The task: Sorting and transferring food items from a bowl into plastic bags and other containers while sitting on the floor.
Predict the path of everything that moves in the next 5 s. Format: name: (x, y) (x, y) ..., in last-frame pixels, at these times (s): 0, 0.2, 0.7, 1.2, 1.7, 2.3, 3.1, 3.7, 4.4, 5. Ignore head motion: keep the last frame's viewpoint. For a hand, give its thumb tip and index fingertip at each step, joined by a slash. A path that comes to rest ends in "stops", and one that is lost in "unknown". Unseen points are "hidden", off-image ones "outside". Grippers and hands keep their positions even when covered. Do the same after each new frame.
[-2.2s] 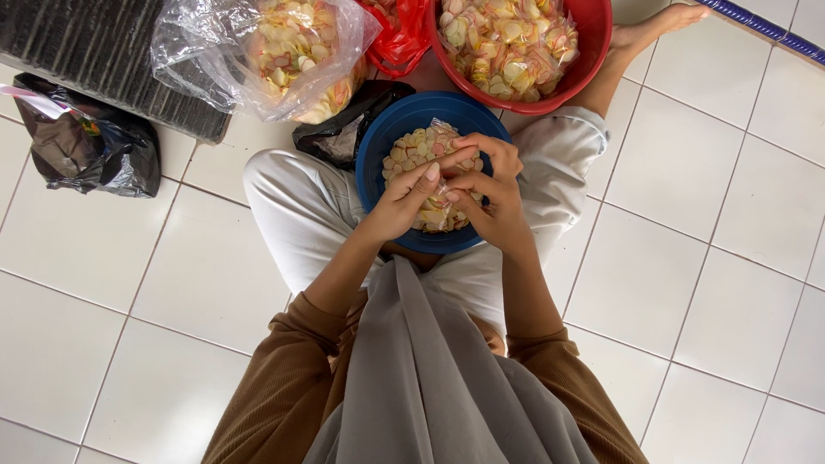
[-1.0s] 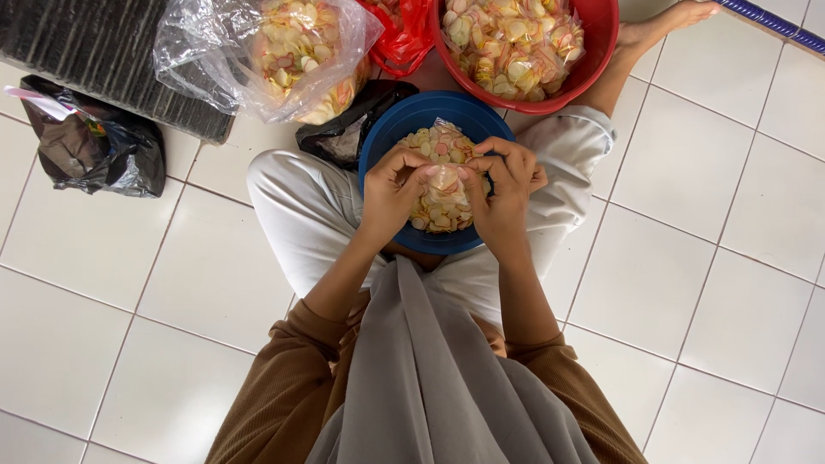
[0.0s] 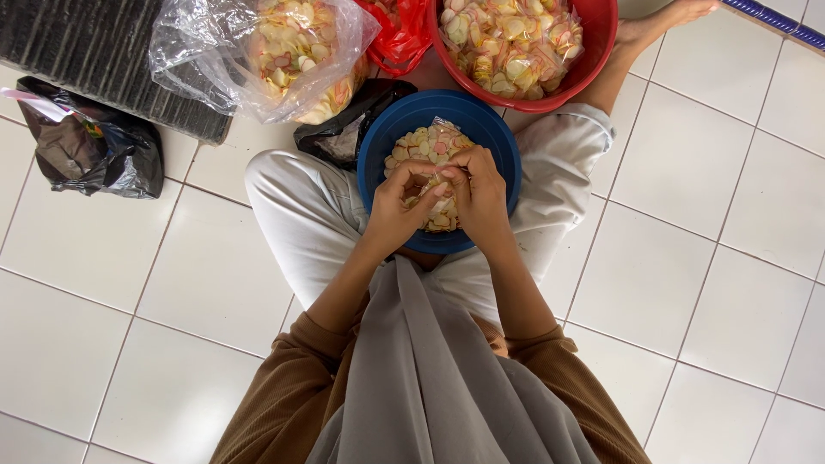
small clear zip bag: (438, 188) (438, 186) (439, 181) (456, 151) (523, 86) stops
small clear zip bag: (443, 125) (443, 125) (443, 125) (443, 125) (443, 129) (443, 134) (428, 166) (396, 143) (394, 137) (408, 148)
handful of round crackers: hidden hidden hidden hidden hidden hidden hidden hidden (425, 173) (457, 161)
left hand: (442, 187)/(436, 170) (437, 187)/(434, 169) (449, 193)/(437, 160) (455, 146)/(445, 134) (454, 101)/(457, 87) (444, 144)/(433, 116) (430, 166)/(426, 150) (409, 148)/(393, 120) (403, 148)/(387, 120) (418, 162)/(408, 129)
right hand: (445, 165)/(449, 172) (446, 165)/(446, 171) (455, 165)/(459, 170) (475, 142)/(471, 148) (521, 119)/(520, 105) (453, 135)/(453, 134) (457, 168)/(453, 158) (434, 154)/(436, 121) (412, 182)/(408, 174) (450, 157)/(452, 149)

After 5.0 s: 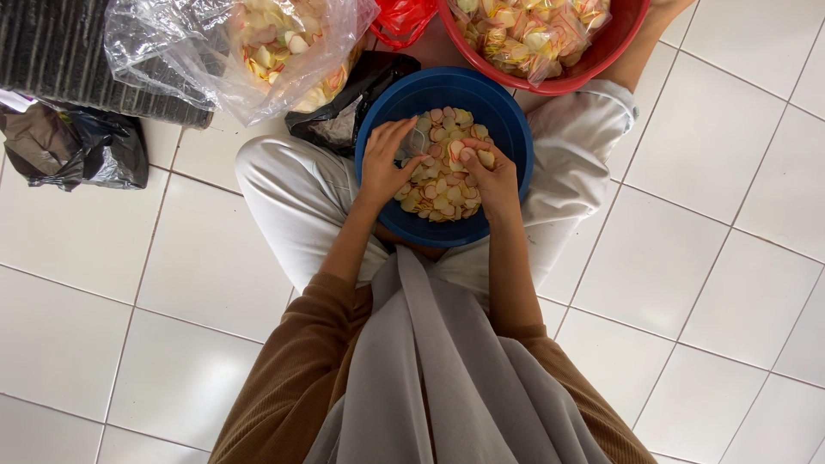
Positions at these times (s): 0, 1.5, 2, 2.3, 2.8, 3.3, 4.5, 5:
small clear zip bag: (415, 142) (423, 154) (425, 153) (427, 154) (420, 154) (421, 155) (407, 146) (407, 148)
handful of round crackers: (469, 155) (444, 153) (454, 156) (449, 153) hidden hidden hidden hidden
left hand: (426, 153)/(415, 119) (429, 164)/(430, 133) (430, 163)/(429, 133) (430, 164)/(431, 136) (420, 162)/(427, 131) (426, 160)/(428, 133) (421, 149)/(410, 124) (423, 150)/(412, 125)
right hand: (462, 152)/(464, 140) (434, 151)/(427, 131) (469, 139)/(447, 136) (462, 148)/(446, 132) (430, 177)/(411, 162) (434, 146)/(433, 144) (443, 166)/(446, 155) (474, 155)/(456, 153)

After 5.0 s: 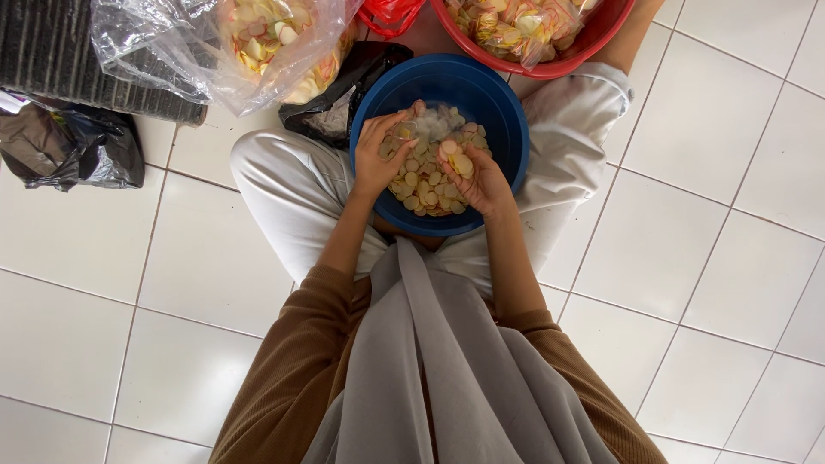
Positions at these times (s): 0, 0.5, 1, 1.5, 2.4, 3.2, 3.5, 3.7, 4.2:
small clear zip bag: (398, 137) (419, 140) (422, 139) (421, 141) (420, 141) (416, 141) (386, 138) stops
small clear zip bag: (437, 124) (437, 124) hidden hidden hidden hidden hidden (452, 108) (460, 99)
handful of round crackers: (455, 159) (451, 145) (446, 140) (432, 138) hidden hidden hidden hidden hidden
left hand: (415, 139)/(403, 113) (423, 149)/(423, 121) (422, 152)/(421, 121) (423, 152)/(421, 121) (423, 152)/(416, 118) (423, 153)/(411, 113) (397, 130)/(379, 104) stops
right hand: (467, 142)/(449, 142) (454, 144)/(451, 129) (441, 137)/(437, 123) (437, 139)/(430, 124) (436, 138)/(428, 119) (427, 141)/(428, 122) (436, 139)/(431, 134) (433, 154)/(432, 123) (392, 169)/(402, 172)

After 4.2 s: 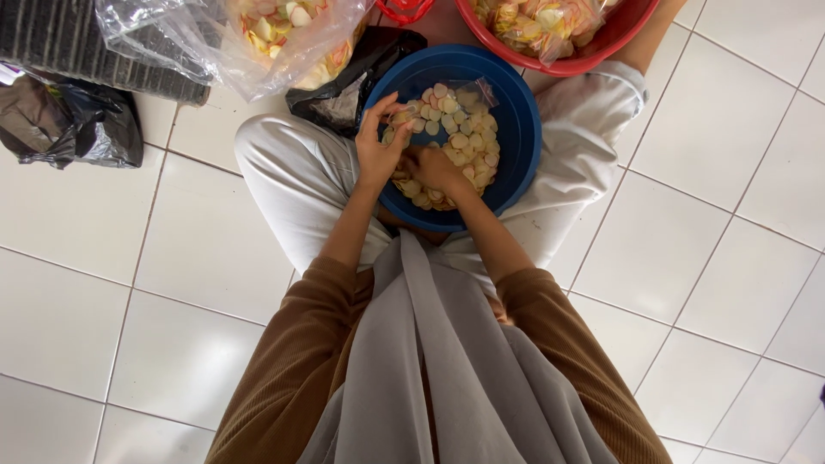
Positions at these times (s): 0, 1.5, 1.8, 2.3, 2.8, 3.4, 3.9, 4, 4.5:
small clear zip bag: (400, 124) (419, 129) (419, 129) (419, 131) (420, 130) (419, 129) (418, 129) (418, 130) (424, 144)
handful of round crackers: (410, 164) (443, 119) (443, 116) (441, 124) (443, 122) (434, 118) (430, 124) hidden hidden
left hand: (410, 122)/(393, 94) (432, 140)/(418, 99) (431, 141)/(416, 98) (429, 140)/(419, 100) (429, 138)/(417, 100) (428, 140)/(419, 101) (427, 138)/(415, 97) (426, 139)/(416, 98) (430, 142)/(410, 94)
right hand: (399, 160)/(408, 163) (451, 112)/(445, 92) (453, 113)/(445, 95) (448, 120)/(441, 105) (446, 123)/(439, 101) (437, 116)/(434, 90) (444, 129)/(427, 111) (450, 146)/(423, 135) (441, 136)/(436, 130)

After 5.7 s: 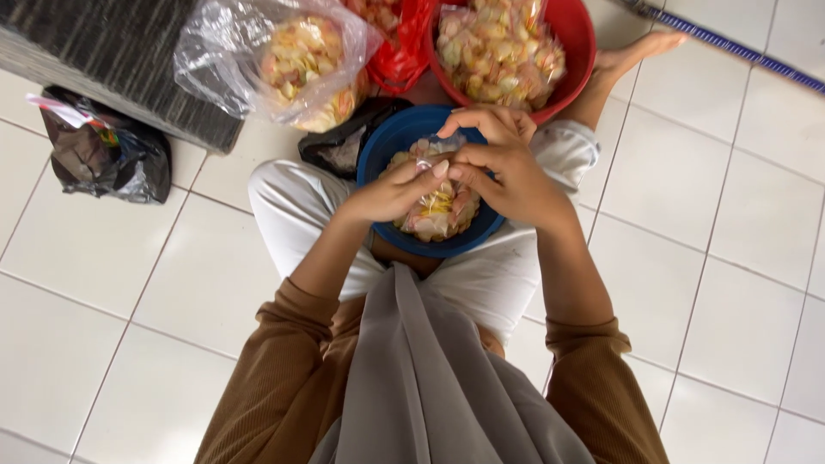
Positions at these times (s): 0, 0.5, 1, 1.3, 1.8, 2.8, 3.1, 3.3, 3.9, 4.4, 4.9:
small clear zip bag: (436, 193) (381, 162) (367, 166) (392, 164) (427, 157) (429, 138) (434, 129) (432, 136) (433, 135) (437, 147) (482, 116)
left hand: (447, 166)/(476, 169) (378, 133)/(411, 124) (342, 133)/(393, 129) (380, 139)/(416, 126) (421, 134)/(453, 99) (418, 113)/(425, 124) (422, 113)/(432, 118) (433, 114)/(440, 120) (417, 123)/(424, 120) (437, 132)/(442, 137) (473, 113)/(460, 102)
right hand: (444, 169)/(460, 177) (431, 179)/(421, 165) (399, 187)/(394, 177) (429, 150)/(432, 144) (430, 134)/(434, 128) (443, 126)/(453, 108) (453, 114)/(454, 119) (440, 126)/(442, 127) (448, 125)/(447, 128) (456, 130)/(458, 139) (508, 107)/(502, 119)

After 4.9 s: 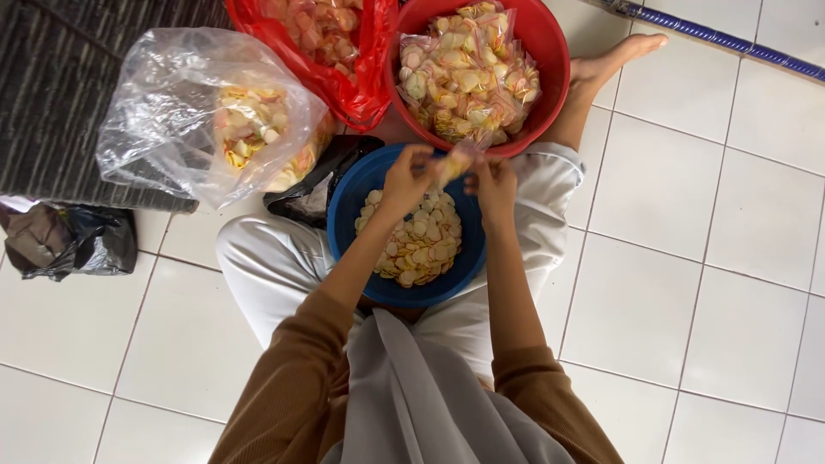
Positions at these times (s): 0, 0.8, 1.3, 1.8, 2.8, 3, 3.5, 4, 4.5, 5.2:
small clear zip bag: (455, 164) (482, 120) (482, 120) hidden hidden hidden hidden hidden hidden hidden
small clear zip bag: (430, 182) (430, 182) (428, 191) (311, 244) (254, 272) (261, 231) (284, 217) (328, 213) (375, 219) (400, 214)
handful of round crackers: hidden hidden hidden hidden hidden hidden hidden (422, 214) (414, 180) (445, 211)
left hand: (444, 164)/(430, 151) (414, 164)/(418, 152) (434, 201)/(428, 172) (338, 245)/(297, 223) (241, 268)/(252, 246) (251, 239)/(248, 211) (286, 226)/(278, 199) (344, 222)/(321, 181) (396, 230)/(367, 186) (409, 219)/(385, 185)
right hand: (481, 154)/(477, 164) (473, 159)/(488, 146) (440, 194)/(443, 194) (349, 257)/(303, 266) (319, 257)/(310, 246) (419, 226)/(423, 217) (393, 219)/(384, 195) (401, 220)/(405, 212) (399, 193)/(411, 179) (445, 200)/(442, 193)

